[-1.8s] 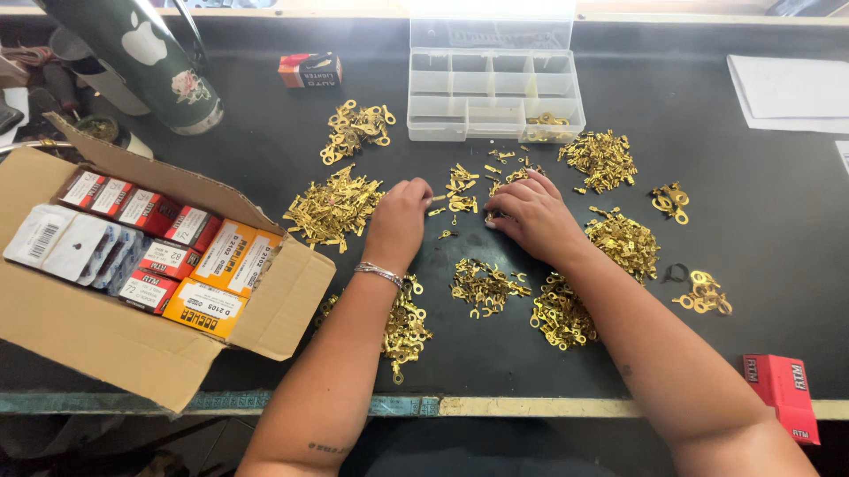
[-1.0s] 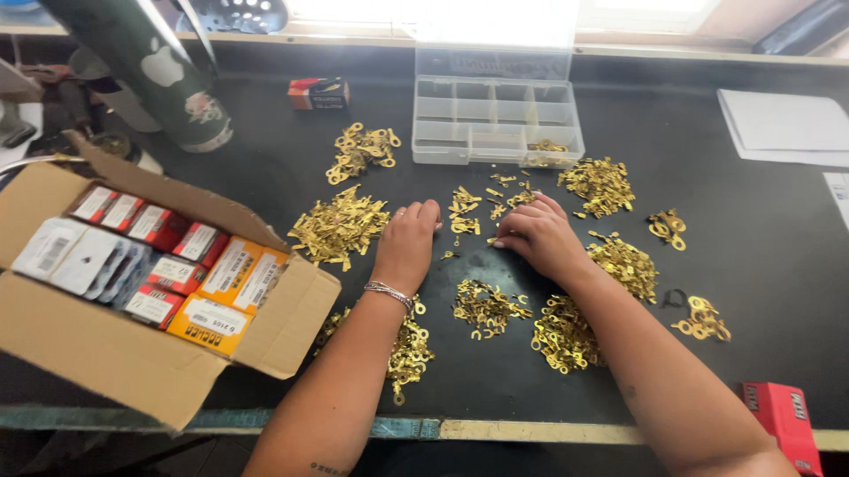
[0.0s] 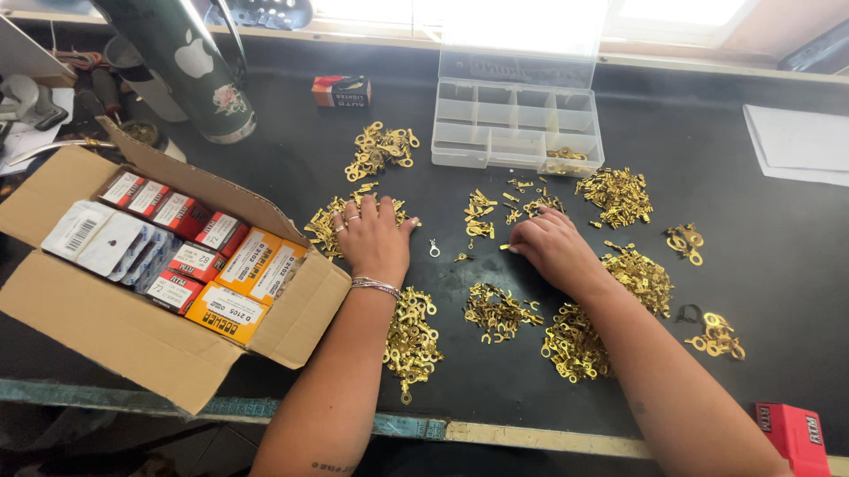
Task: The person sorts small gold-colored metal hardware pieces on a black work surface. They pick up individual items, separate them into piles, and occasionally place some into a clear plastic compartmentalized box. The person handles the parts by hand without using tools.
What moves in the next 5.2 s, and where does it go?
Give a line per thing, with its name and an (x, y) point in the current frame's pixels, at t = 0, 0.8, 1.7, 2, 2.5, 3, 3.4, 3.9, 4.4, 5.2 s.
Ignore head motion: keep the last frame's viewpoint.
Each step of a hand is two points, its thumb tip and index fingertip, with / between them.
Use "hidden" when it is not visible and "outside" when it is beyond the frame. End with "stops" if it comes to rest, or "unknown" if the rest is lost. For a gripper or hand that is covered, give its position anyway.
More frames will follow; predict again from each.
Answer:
small gold spade connector: (504, 246) (516, 231) (519, 218) (493, 239) (405, 207) hidden hidden hidden hidden hidden
small gold spade connector: hidden hidden hidden (513, 277) (513, 275) (513, 272) (510, 274) (493, 249) hidden hidden
left hand: (415, 219)/(385, 201) (416, 213)/(377, 196) (504, 246)/(487, 211) (500, 251)/(504, 225) (403, 210)/(402, 210) (407, 206)/(400, 192) (407, 217)/(401, 223) (498, 255)/(496, 246) (392, 214)/(388, 214) (474, 226)/(468, 214)
right hand: (511, 251)/(517, 240) (514, 233)/(516, 225) (519, 225)/(522, 214) (499, 245)/(498, 233) (506, 284)/(508, 259) (513, 287)/(521, 270) (510, 278)/(520, 266) (487, 259)/(496, 250) (559, 258)/(562, 246) (545, 280)/(552, 268)

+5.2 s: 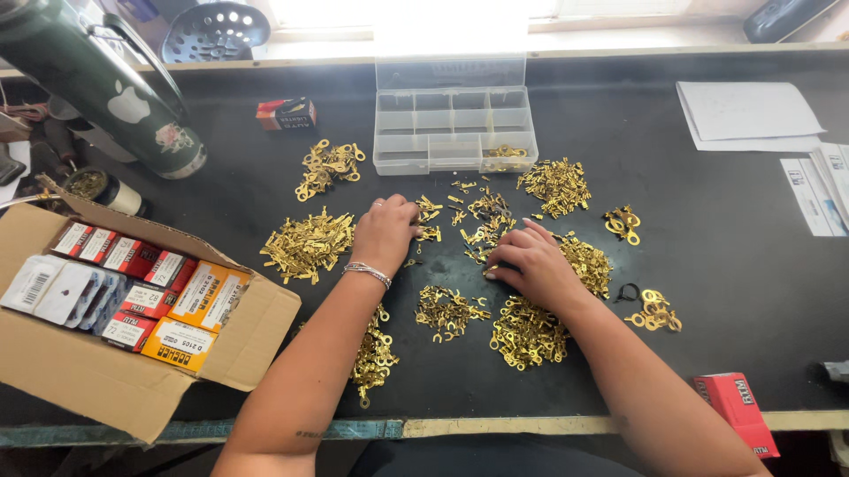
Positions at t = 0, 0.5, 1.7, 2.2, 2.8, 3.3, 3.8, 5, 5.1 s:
left hand: (420, 231)/(413, 221) (417, 223)/(406, 225) (429, 230)/(420, 223) (428, 222)/(419, 216) (320, 238)/(315, 233) (383, 242)/(382, 228) (431, 249)/(422, 238) (401, 233)/(397, 219) (415, 234)/(410, 219)
right hand: (487, 276)/(493, 265) (439, 230)/(440, 216) (442, 214)/(449, 206) (440, 207)/(444, 202) (345, 224)/(348, 219) (450, 212)/(447, 203) (443, 221)/(441, 211) (431, 218)/(435, 208) (431, 219)/(435, 209)

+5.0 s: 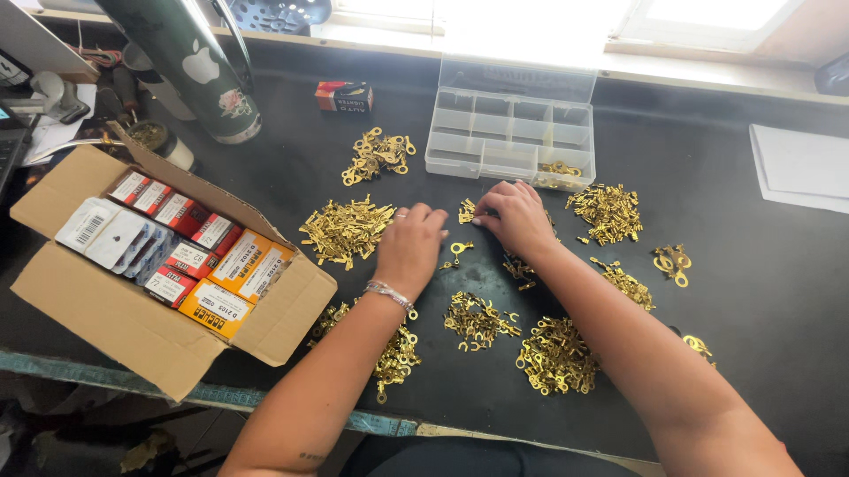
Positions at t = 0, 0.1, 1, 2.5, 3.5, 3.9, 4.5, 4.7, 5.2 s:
small gold spade connector: hidden hidden (473, 208) (492, 199) (374, 213) hidden hidden hidden hidden
left hand: (444, 234)/(443, 219) (457, 237)/(455, 221) (367, 217)/(366, 204) (442, 224)/(433, 215) (367, 226)/(359, 226) (392, 230)/(391, 224) (474, 219)/(466, 215) (474, 215)/(463, 215) (482, 226)/(474, 219)
right hand: (475, 223)/(481, 214) (475, 224)/(480, 215) (478, 210)/(482, 205) (497, 203)/(495, 206) (376, 216)/(379, 210) (499, 235)/(494, 220) (550, 266)/(549, 252) stops

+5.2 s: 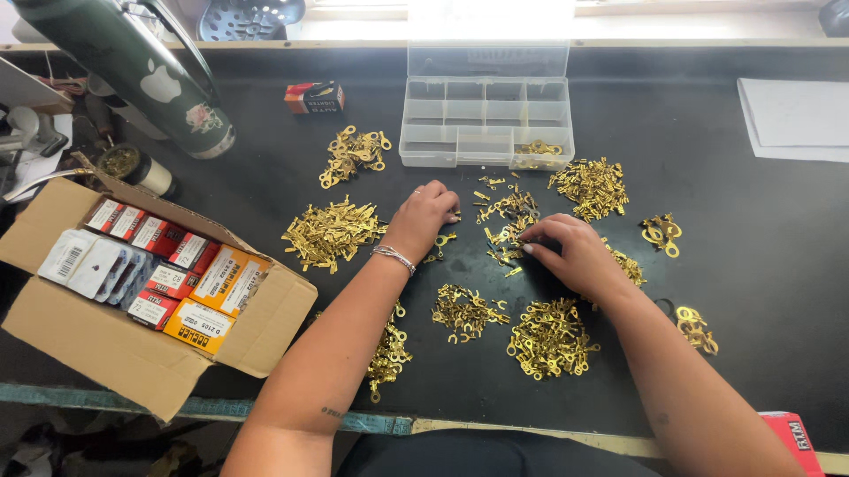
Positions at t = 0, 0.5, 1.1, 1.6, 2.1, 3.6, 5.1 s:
small gold spade connector: hidden hidden (440, 216) (440, 216) (391, 210) hidden hidden
left hand: (460, 216)/(452, 209) (452, 213)/(444, 208) (381, 210)/(385, 209) (419, 221)/(418, 203) (387, 212)/(381, 211) (482, 180)/(478, 185) (345, 246)/(347, 235)
right hand: (527, 251)/(525, 241) (525, 254)/(523, 243) (526, 252)/(522, 242) (526, 252)/(525, 243) (532, 247)/(530, 237) (514, 256)/(516, 246) (381, 254)/(375, 248)

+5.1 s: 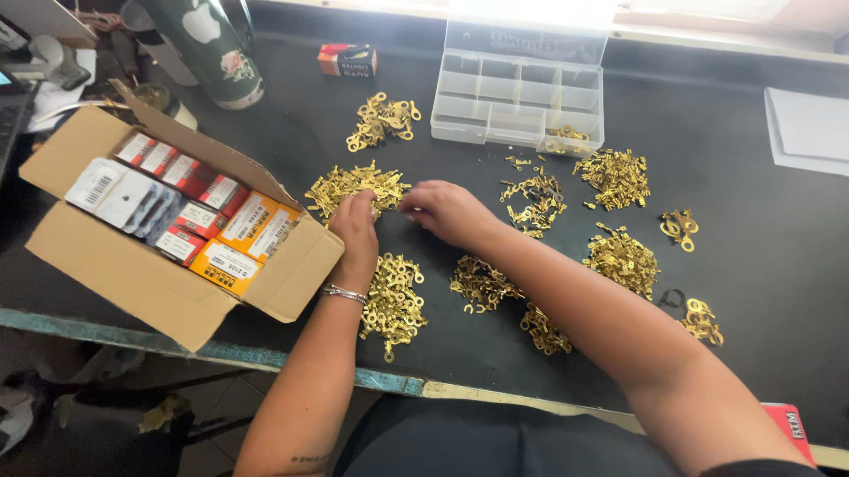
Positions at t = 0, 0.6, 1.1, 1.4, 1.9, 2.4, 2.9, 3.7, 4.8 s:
large gold ring terminal: (467, 214) (467, 214) (467, 214) (462, 212) (399, 148) stops
silver ring terminal: (428, 221) (428, 221) (428, 221) (428, 221) (428, 221) (428, 221) (428, 221) (430, 223) (487, 223)
left hand: (373, 207)/(376, 197) (366, 245)/(359, 206) (383, 279)/(363, 241) (377, 285)/(368, 249) (420, 297)/(401, 255) (497, 265)/(496, 231) (504, 288)/(495, 233) (423, 230)/(438, 192) (482, 244)/(490, 238)
right hand: (409, 218)/(404, 212) (474, 233)/(470, 211) (482, 231)/(478, 215) (473, 217)/(474, 208) (409, 164)/(409, 154) (545, 252)/(541, 243) (578, 241)/(584, 213) (542, 263)/(542, 241) (529, 255)/(526, 226)

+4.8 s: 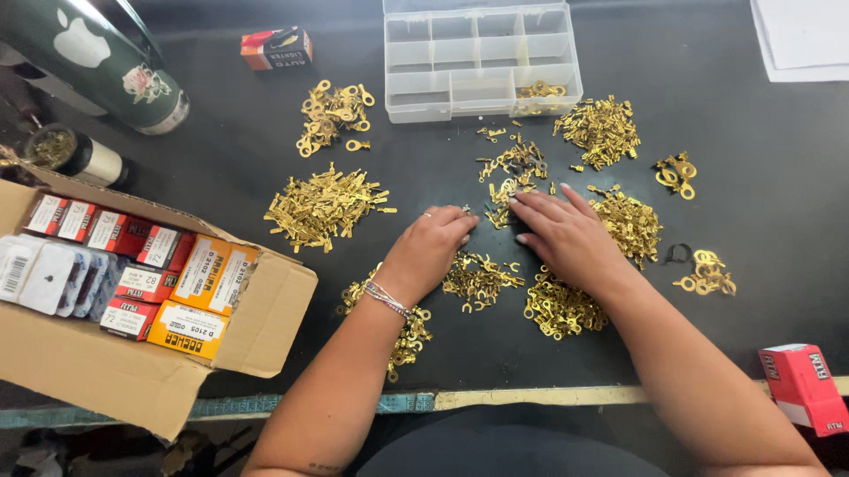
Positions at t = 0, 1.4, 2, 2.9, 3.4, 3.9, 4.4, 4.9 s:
silver ring terminal: (467, 211) hidden hidden (467, 193) stops
left hand: (466, 236)/(473, 228) (493, 234)/(491, 217) (495, 222)/(490, 217) (491, 220)/(489, 223) (354, 194)/(356, 193) (495, 232)/(494, 228) (363, 193)/(355, 193) (471, 220)/(477, 198)
right hand: (518, 239)/(510, 207) (511, 236)/(515, 227) (515, 223)/(519, 224) (507, 231)/(506, 223) (509, 228)/(510, 220) (506, 228)/(507, 224) (537, 207)/(539, 201) (543, 203)/(544, 183)

